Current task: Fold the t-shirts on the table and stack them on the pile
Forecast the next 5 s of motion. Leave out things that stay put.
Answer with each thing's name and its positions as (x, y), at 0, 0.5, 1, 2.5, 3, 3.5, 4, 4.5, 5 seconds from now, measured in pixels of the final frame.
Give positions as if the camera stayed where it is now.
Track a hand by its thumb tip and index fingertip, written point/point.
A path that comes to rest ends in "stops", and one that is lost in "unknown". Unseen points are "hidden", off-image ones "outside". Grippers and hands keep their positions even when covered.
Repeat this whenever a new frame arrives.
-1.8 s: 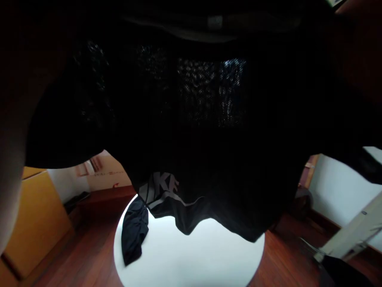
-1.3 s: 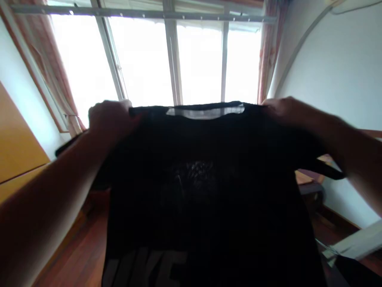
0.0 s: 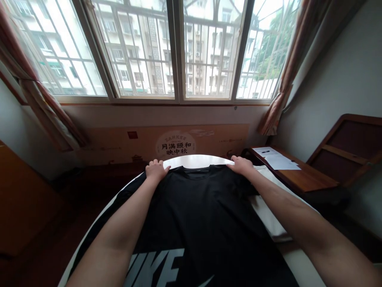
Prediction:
black Nike t-shirt: (202, 235) (206, 257) (206, 257) (206, 257) (203, 240) (208, 235) (205, 235) (206, 236) (205, 238)
left hand: (169, 166)/(162, 165) (122, 210)/(126, 201) outside outside (143, 184)/(140, 185) (144, 180)/(141, 180) (132, 186)/(128, 190) (143, 180)/(142, 176) (139, 179)/(140, 182)
right hand: (228, 165)/(233, 161) (335, 267)/(320, 237) unknown

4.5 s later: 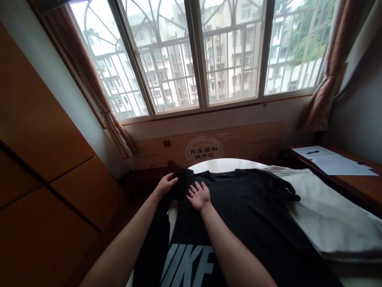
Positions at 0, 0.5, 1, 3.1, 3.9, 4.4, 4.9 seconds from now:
black Nike t-shirt: (239, 238) (238, 240) (238, 240) (230, 237) (226, 227) (223, 225) (221, 224)
left hand: (180, 178)/(179, 175) (177, 178)/(178, 180) (180, 181)/(180, 173) (205, 183)/(200, 177) (285, 197)/(280, 182) (273, 186)/(270, 179) (260, 179)/(255, 170)
right hand: (202, 182)/(195, 181) (201, 182)/(194, 181) (201, 182)/(195, 181) (204, 170)/(200, 165) (283, 173)/(282, 173) (283, 168)/(284, 171) (273, 162)/(272, 168)

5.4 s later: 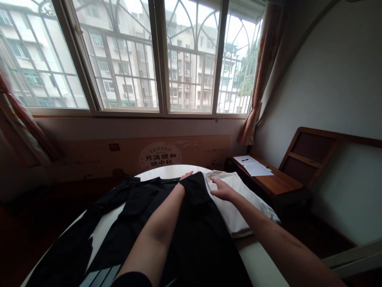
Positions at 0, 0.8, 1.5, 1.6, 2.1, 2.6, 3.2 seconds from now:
black Nike t-shirt: (167, 239) (172, 236) (172, 236) (171, 236) (170, 244) (171, 285) outside
left hand: (199, 181)/(198, 174) (203, 173)/(200, 171) (202, 173)/(204, 170) (205, 177)/(207, 174) (210, 186)/(206, 177) (71, 282)/(83, 269) outside
right hand: (210, 192)/(208, 177) (216, 197)/(210, 188) (213, 205)/(207, 195) (208, 212)/(203, 201) (208, 223)/(202, 210) outside/(223, 279) unknown

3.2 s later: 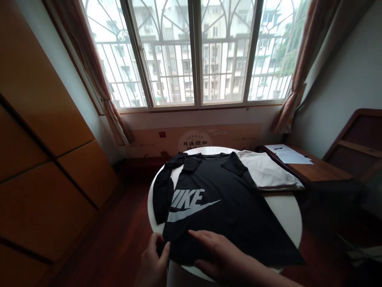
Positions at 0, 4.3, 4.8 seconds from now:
black Nike t-shirt: (218, 199) (224, 196) (226, 192)
left hand: (169, 241)/(165, 244) (236, 155)/(233, 153) (238, 155)/(235, 153)

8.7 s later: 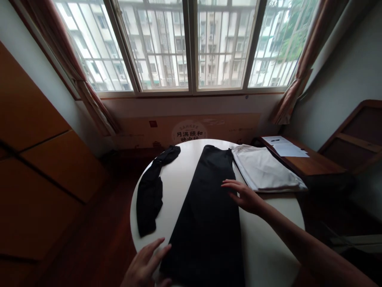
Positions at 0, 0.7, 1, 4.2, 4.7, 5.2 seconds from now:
black Nike t-shirt: (212, 206) (211, 205) (212, 208) (211, 196) (208, 195) (210, 202)
left hand: (163, 272)/(168, 246) outside/(242, 273) (180, 273)/(202, 247) unknown
right hand: (229, 195)/(221, 188) (242, 284)/(232, 277) (241, 282)/(232, 275) (196, 152)/(198, 148) (203, 150)/(202, 141) (246, 279)/(237, 243)

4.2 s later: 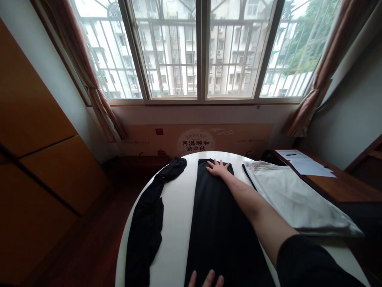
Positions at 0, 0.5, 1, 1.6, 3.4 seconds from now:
black Nike t-shirt: (222, 223) (223, 231) (228, 248) (231, 262) (232, 262)
right hand: (206, 167)/(208, 161) (215, 166)/(214, 155) outside outside outside

